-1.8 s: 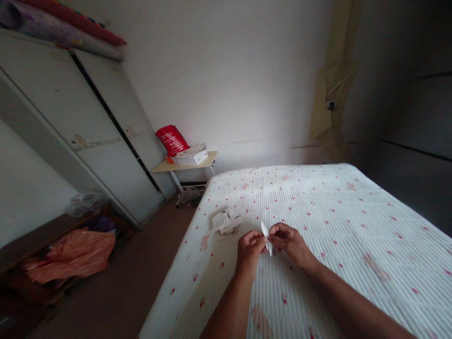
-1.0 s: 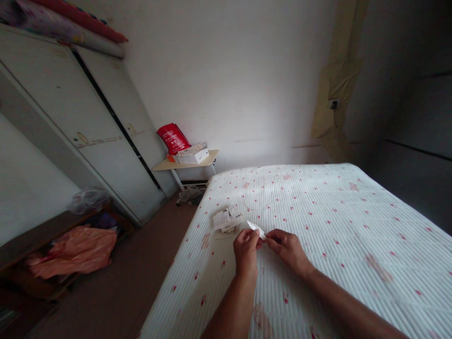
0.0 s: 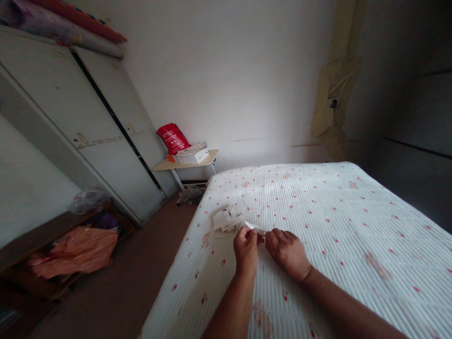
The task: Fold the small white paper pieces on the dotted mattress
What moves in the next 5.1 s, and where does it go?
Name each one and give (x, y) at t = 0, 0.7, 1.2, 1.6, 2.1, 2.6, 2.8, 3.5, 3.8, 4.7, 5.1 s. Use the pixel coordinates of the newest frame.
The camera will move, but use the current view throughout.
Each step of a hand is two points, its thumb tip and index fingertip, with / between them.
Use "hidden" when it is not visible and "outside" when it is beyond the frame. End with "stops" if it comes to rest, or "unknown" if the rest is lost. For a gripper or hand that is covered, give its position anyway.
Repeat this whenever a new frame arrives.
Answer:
small folded white paper: (256, 230) (254, 228) (258, 229) (260, 228) (261, 228) (261, 227) (262, 227) (262, 229) (260, 227) (269, 236) (271, 239)
left hand: (257, 229)/(257, 235) (252, 227)/(254, 231) (256, 227)/(258, 232) (257, 229)/(259, 235) (259, 228)/(260, 236) (264, 231)/(263, 235) (263, 231)/(263, 237) (259, 229)/(258, 234) (258, 228)/(257, 232) (264, 238)/(268, 240) (265, 239)/(270, 240)
right hand: (270, 238)/(269, 244) (270, 232)/(264, 237) (267, 231)/(267, 243) (267, 232)/(272, 242) (266, 233)/(270, 241) (267, 233)/(269, 240) (267, 233)/(268, 240) (265, 234)/(269, 242) (268, 234)/(272, 226) (276, 234)/(269, 219) (274, 236)/(271, 237)

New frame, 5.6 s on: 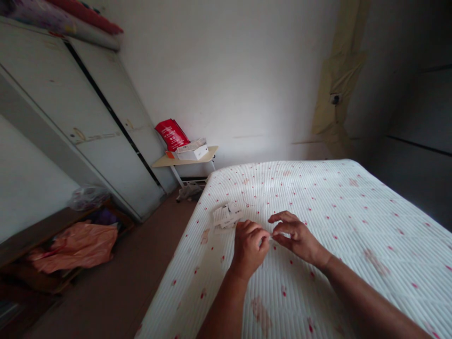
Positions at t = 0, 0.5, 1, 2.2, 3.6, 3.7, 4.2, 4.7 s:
small folded white paper: (270, 236) (273, 240) (272, 238) (265, 229) stops
left hand: (264, 238)/(269, 240) (265, 240)/(270, 243) (266, 242)/(271, 234) (261, 228)/(260, 230) (268, 235)/(267, 234) (269, 235)/(266, 235) (266, 235)/(264, 238) (265, 235)/(263, 240)
right hand: (275, 235)/(273, 239) (276, 238)/(277, 243) (280, 235)/(281, 240) (287, 219)/(285, 217) (270, 229)/(274, 236) (271, 229)/(274, 236) (270, 232)/(272, 237) (269, 233)/(272, 240)

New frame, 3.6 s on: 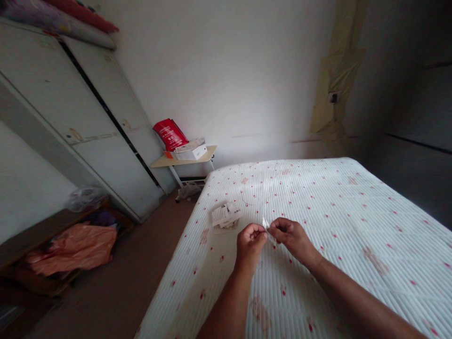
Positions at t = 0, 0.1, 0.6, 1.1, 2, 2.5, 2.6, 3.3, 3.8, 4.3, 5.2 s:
left hand: (267, 234)/(266, 234) (267, 234)/(265, 235) (265, 235)/(263, 237) (264, 235)/(262, 239) (261, 232)/(262, 235) (263, 231)/(262, 233) (260, 231)/(254, 224) (266, 233)/(263, 234) (264, 232)/(261, 227) (261, 237)/(265, 234) (263, 235)/(263, 235)
right hand: (269, 228)/(273, 235) (270, 229)/(273, 235) (269, 232)/(271, 237) (268, 232)/(271, 239) (268, 233)/(267, 235) (270, 233)/(268, 234) (272, 233)/(269, 235) (270, 235)/(268, 234) stops

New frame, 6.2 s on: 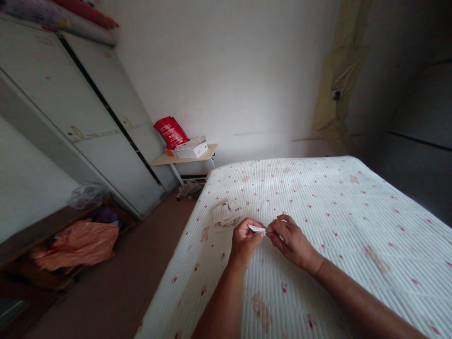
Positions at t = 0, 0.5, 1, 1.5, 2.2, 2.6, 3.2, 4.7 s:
left hand: (264, 233)/(261, 231) (264, 232)/(260, 231) (265, 233)/(262, 232) (264, 234)/(262, 233) (265, 234)/(266, 235) (265, 232)/(263, 233) (266, 233)/(264, 235) (260, 225)/(260, 229)
right hand: (271, 233)/(270, 238) (268, 232)/(269, 236) (270, 233)/(271, 239) (270, 235)/(269, 236) (271, 235)/(268, 239) (274, 233)/(270, 236) (273, 234)/(269, 236) (273, 232)/(269, 227)

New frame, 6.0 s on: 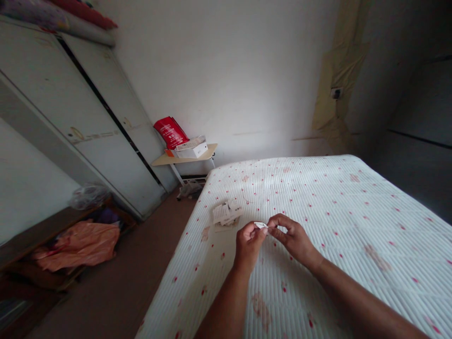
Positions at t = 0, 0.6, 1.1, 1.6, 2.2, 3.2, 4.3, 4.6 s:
small folded white paper: (263, 227) (267, 229) (271, 236) (274, 236) (273, 239) (273, 236) (272, 239) (274, 235)
left hand: (265, 228)/(266, 231) (268, 230)/(269, 234) (263, 239)/(264, 245) (267, 242)/(274, 241) (271, 246)/(273, 243) (268, 239)/(270, 240) (268, 239)/(268, 244) (270, 243)/(271, 242)
right hand: (270, 228)/(271, 233) (270, 230)/(273, 237) (277, 236)/(276, 240) (279, 232)/(274, 230) (276, 234)/(277, 231) (279, 233)/(276, 236) (272, 237)/(276, 241) (278, 233)/(275, 235)

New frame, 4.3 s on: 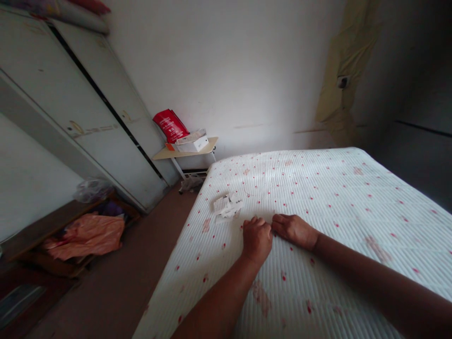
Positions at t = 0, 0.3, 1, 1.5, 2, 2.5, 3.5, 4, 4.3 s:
small folded white paper: (272, 231) (274, 227) (273, 226) (272, 226) (272, 227) (272, 227) (268, 213) (272, 218) (270, 222)
left hand: (269, 231)/(269, 235) (271, 234)/(271, 234) (266, 226)/(268, 229) (269, 228)/(272, 226) (269, 228)/(271, 229) (269, 228)/(271, 228) (266, 220)/(268, 213) (266, 224)/(269, 222) (265, 224)/(267, 228)
right hand: (273, 229)/(276, 232) (279, 225)/(275, 226) (280, 227)/(272, 221) (278, 226)/(277, 229) (277, 226)/(277, 231) (276, 227)/(275, 230) (273, 220)/(275, 218) (270, 222)/(271, 219) (273, 222)/(273, 226)

